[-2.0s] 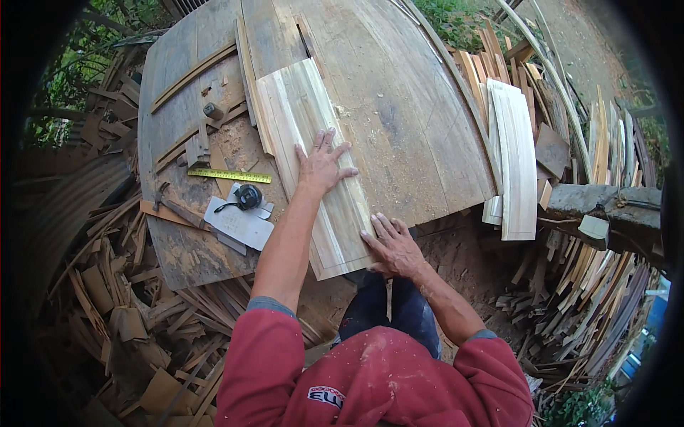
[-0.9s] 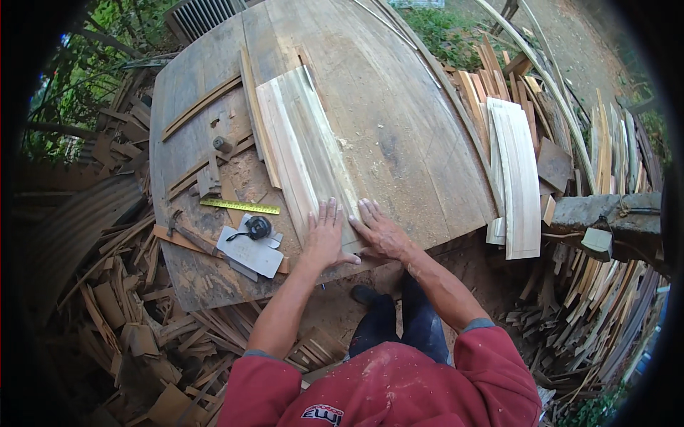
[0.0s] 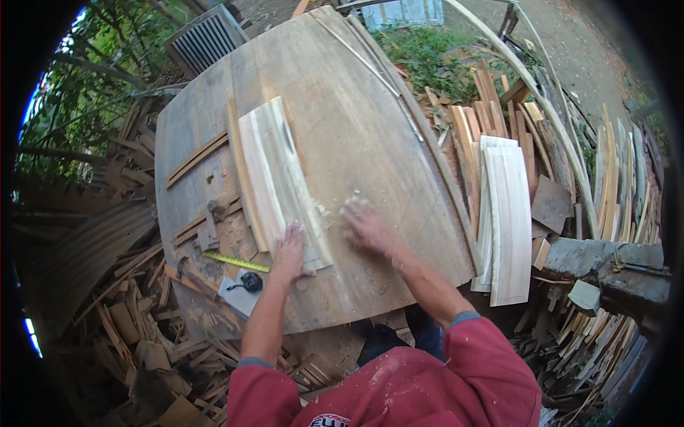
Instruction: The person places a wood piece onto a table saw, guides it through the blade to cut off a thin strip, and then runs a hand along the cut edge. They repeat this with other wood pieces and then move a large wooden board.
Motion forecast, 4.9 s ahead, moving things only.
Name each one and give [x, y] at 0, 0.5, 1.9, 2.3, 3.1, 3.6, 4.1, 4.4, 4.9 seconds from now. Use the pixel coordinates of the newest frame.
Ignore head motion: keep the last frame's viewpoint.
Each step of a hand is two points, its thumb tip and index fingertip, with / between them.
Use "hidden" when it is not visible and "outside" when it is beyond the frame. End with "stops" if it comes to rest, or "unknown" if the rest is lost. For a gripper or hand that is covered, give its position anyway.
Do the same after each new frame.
pale wooden panel: [280, 184] [275, 176] hidden [272, 183] [287, 173] [276, 172] [281, 173] [274, 166] hidden
pair of thin wood strips: [358, 56] [358, 56] [353, 49] [358, 56] [340, 124] [222, 182] [230, 190] stops
right hand: [347, 235]/[343, 208] [387, 96]/[388, 91] [389, 89]/[392, 89] [388, 102]/[390, 106] [334, 172]/[330, 182] [231, 240]/[232, 245] [323, 231]/[321, 225] [370, 178]/[372, 169] [374, 164]/[379, 152]

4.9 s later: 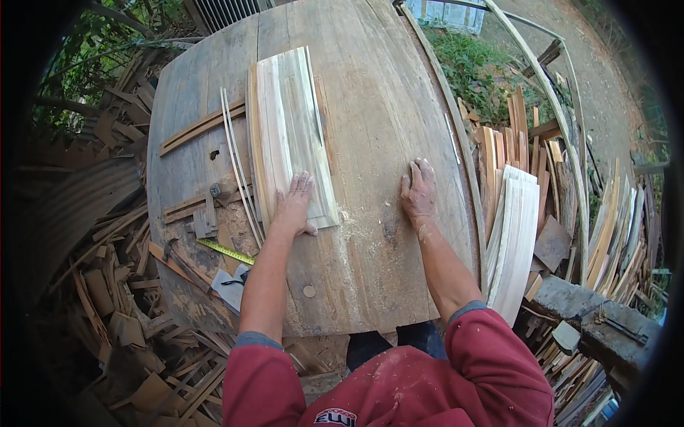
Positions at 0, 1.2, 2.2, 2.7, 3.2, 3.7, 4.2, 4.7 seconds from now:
pale wooden panel: hidden hidden hidden [283, 69] [279, 40] [317, 31] [354, 41] [374, 68]
right hand: [406, 176]/[413, 163] [406, 178]/[413, 165] [406, 180]/[413, 166] [406, 181]/[412, 166] [405, 186]/[412, 169] [402, 189]/[407, 167] [398, 186]/[406, 164] [404, 137]/[417, 126]

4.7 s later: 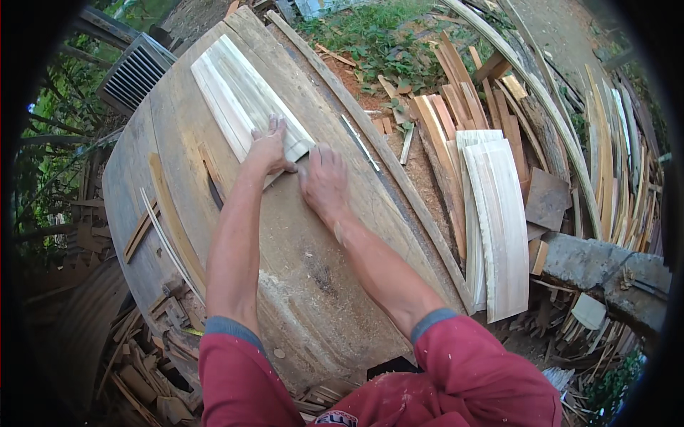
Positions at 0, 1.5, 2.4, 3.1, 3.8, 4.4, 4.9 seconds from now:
pale wooden panel: [248, 105] [382, 201] [375, 221] [412, 225] [495, 216] hidden hidden
single thin wood strip: hidden [349, 200] [185, 271] stops
left hand: [294, 171]/[277, 117] [435, 308]/[423, 279] [370, 369]/[357, 352] [427, 313]/[408, 296] [405, 365]/[397, 359] [385, 409]/[382, 405] outside
right hand: [303, 170]/[311, 150] [438, 323]/[430, 319] [421, 266]/[437, 258] [463, 252]/[471, 252] [509, 251]/[517, 252] [393, 275]/[387, 260] [332, 403]/[326, 400]

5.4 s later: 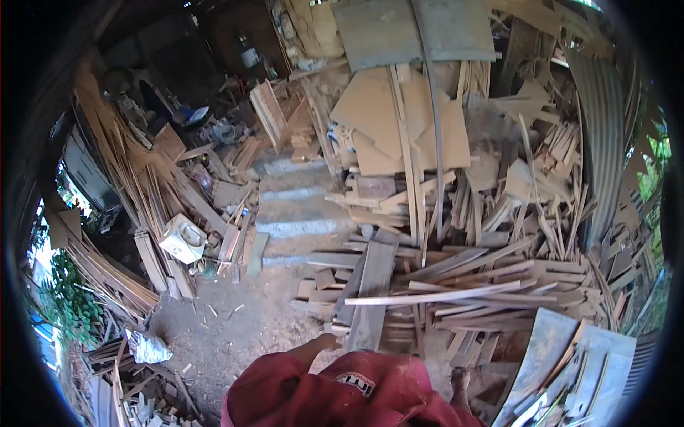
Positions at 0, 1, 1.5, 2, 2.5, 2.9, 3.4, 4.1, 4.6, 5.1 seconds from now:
large gray board with long crossbar: [415, 30] [415, 30] [415, 30] [395, 40] [394, 34] [356, 50] [184, 146] [105, 350] outside outside
left hand: [349, 347]/[340, 342] [388, 322]/[377, 307] [384, 298]/[382, 280] [375, 296]/[368, 288] [356, 239]/[354, 231] [251, 54]/[231, 29] [88, 334]/[88, 333] [220, 409]/[219, 406] [244, 374]/[242, 365] [284, 368]/[285, 353]
right hand: [459, 366]/[457, 366] [440, 249]/[439, 246] [427, 121]/[432, 115] [429, 92]/[437, 88] [439, 104]/[446, 96] [405, 150]/[408, 144] [335, 259]/[327, 249] [291, 376]/[283, 367] [255, 397]/[256, 393] outside

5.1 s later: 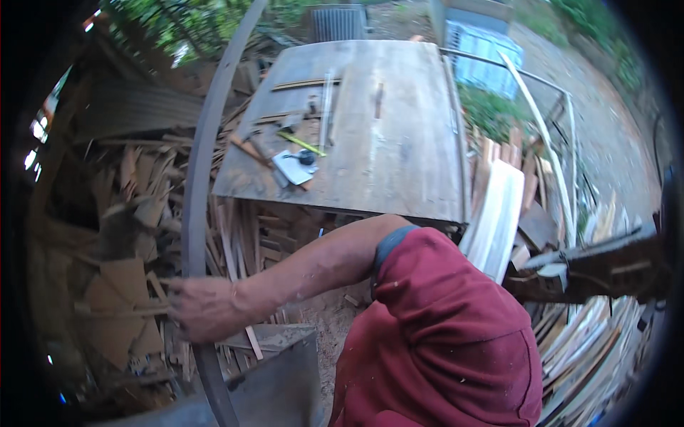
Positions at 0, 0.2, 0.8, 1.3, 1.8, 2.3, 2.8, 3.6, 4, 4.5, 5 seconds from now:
large gray board with long crossbar: [256, 390] [189, 324] [405, 145] [401, 181] [406, 160] [410, 170] [412, 175] [428, 174] [449, 181] [429, 181] [426, 182]
left hand: [243, 412]/[247, 410] [244, 395]/[250, 391] [311, 245]/[310, 255] [329, 253]/[325, 263] [325, 263]/[322, 278] [321, 263]/[316, 280] [329, 265]/[326, 279] [370, 236]/[368, 250] [375, 226]/[369, 240] [374, 228]/[370, 243] [367, 232]/[364, 247]
right hand: [200, 327]/[199, 321] [290, 211]/[287, 202] [490, 183]/[487, 181] [479, 183]/[480, 184] [456, 147]/[457, 144] [457, 166]/[455, 159] [467, 207]/[464, 202] [490, 194]/[485, 191] [496, 198]/[493, 197] [489, 201]/[487, 199] [487, 198]/[486, 197]

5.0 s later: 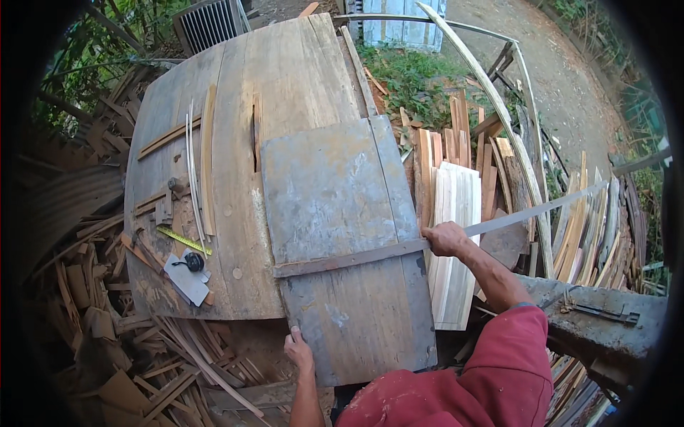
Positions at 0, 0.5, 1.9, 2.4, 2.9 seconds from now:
large gray board with long crossbar: [344, 246] [340, 246] [323, 207] stops
left hand: [294, 328]/[298, 338] [289, 329]/[294, 339] [309, 345]/[295, 341] [333, 348]/[319, 340] [330, 354]/[319, 347]
right hand: [433, 242]/[431, 239] [426, 241]/[423, 238] [458, 263]/[473, 263] [448, 266]/[470, 264] [461, 264]/[469, 266]

